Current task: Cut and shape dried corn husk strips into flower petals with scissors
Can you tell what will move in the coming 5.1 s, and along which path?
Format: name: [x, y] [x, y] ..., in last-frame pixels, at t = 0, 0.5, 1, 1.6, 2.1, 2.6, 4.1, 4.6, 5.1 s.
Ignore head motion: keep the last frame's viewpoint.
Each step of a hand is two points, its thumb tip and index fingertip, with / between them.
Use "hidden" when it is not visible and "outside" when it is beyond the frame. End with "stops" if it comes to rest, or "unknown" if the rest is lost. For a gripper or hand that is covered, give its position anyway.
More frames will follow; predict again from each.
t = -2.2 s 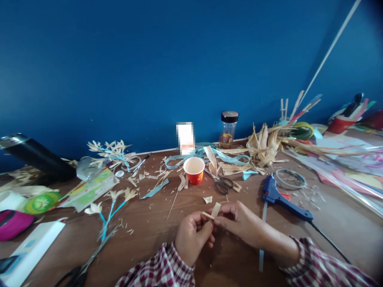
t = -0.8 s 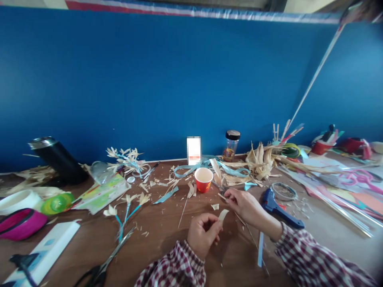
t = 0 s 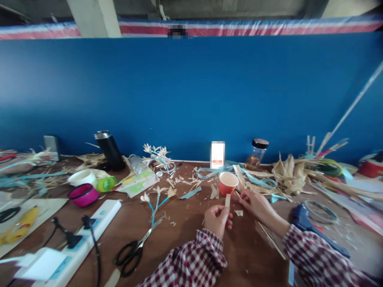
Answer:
folded pale corn husk strip: [227, 202] [225, 197] [219, 195] [214, 192] [200, 186] [203, 187] [221, 195] stops
left hand: [232, 205]/[230, 211] [226, 199]/[227, 208] [221, 197]/[220, 198] [213, 194]/[213, 197] [203, 189]/[202, 190] [207, 190]/[205, 192] [223, 198]/[221, 202] stops
right hand: [242, 199]/[242, 200] [239, 199]/[238, 198] [228, 204]/[226, 205] [224, 201]/[222, 204] [224, 196]/[216, 195] [221, 194]/[218, 195] [229, 208]/[222, 203] [228, 208]/[221, 203] [227, 208]/[219, 203]

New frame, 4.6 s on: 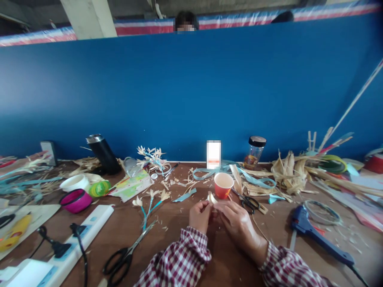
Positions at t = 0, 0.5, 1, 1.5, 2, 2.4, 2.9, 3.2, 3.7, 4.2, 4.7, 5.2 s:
folded pale corn husk strip: [212, 199] [212, 199] [212, 199] [211, 199] [212, 199] [213, 200] [217, 208] [218, 209] [218, 211] [219, 211] [214, 203] [211, 199]
right hand: [220, 212]/[213, 207] [219, 212]/[211, 207] [219, 213]/[211, 207] [219, 212]/[210, 207] [220, 211]/[214, 204] [220, 206]/[218, 201] [220, 206]/[219, 208] [221, 205]/[220, 207] [220, 205]/[219, 208] [221, 205]/[215, 201] [220, 205]/[219, 212] [218, 207]/[219, 215]

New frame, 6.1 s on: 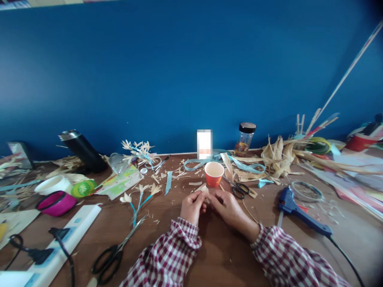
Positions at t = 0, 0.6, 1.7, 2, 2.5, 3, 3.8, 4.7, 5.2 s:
folded pale corn husk strip: [204, 190] [204, 190] [204, 191] [205, 191] [204, 190] [203, 190] [185, 183] [205, 194] [207, 195]
short narrow corn husk piece: [195, 183] [195, 183] [195, 183] [195, 183] [195, 183] [195, 183] hidden [209, 191] hidden
left hand: [207, 191]/[208, 192] [208, 193]/[209, 189] [207, 192]/[210, 195] [208, 192]/[210, 196] [208, 192]/[208, 193] [206, 190]/[205, 193] [184, 181]/[184, 182] [206, 191]/[207, 194] [208, 193]/[208, 195]
right hand: [208, 195]/[213, 205] [208, 197]/[209, 205] [208, 197]/[207, 203] [208, 198]/[207, 204] [208, 197]/[209, 204] [207, 198]/[208, 205] [202, 191]/[199, 192] [211, 193]/[210, 195] [209, 195]/[210, 197]

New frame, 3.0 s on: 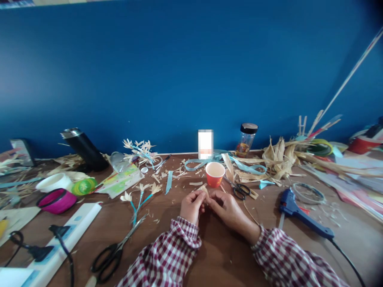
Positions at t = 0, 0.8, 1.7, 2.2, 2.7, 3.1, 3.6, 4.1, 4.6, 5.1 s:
folded pale corn husk strip: [204, 191] [185, 183] [206, 195] [208, 195] stops
short narrow corn husk piece: [196, 183] hidden [210, 191] hidden hidden hidden hidden hidden hidden hidden
left hand: [207, 191]/[206, 193] [185, 181]/[185, 182] [207, 191]/[207, 194] [208, 193]/[208, 195] [210, 194]/[210, 195] stops
right hand: [208, 198]/[208, 205] [203, 191]/[200, 192] [212, 193]/[211, 195] [210, 195]/[210, 197] [211, 195]/[212, 198] [211, 195]/[212, 198] [212, 195]/[212, 198] [211, 196]/[213, 199] [210, 195]/[210, 198] [211, 194]/[209, 197]

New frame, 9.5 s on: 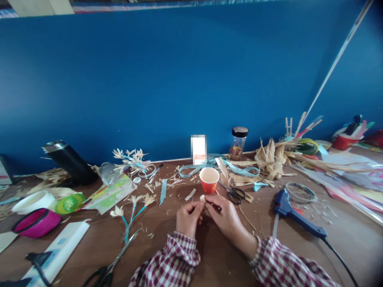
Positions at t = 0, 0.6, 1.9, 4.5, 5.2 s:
folded pale corn husk strip: [203, 200] [203, 200] [198, 200] [175, 194] [196, 203]
left hand: [205, 201]/[205, 204] [205, 201]/[205, 204] [198, 199]/[199, 200] [173, 191]/[175, 192] [196, 197]/[197, 201]
right hand: [206, 203]/[201, 200] [206, 204]/[201, 199] [203, 205]/[203, 213] [188, 198]/[188, 200] [204, 198]/[202, 200]

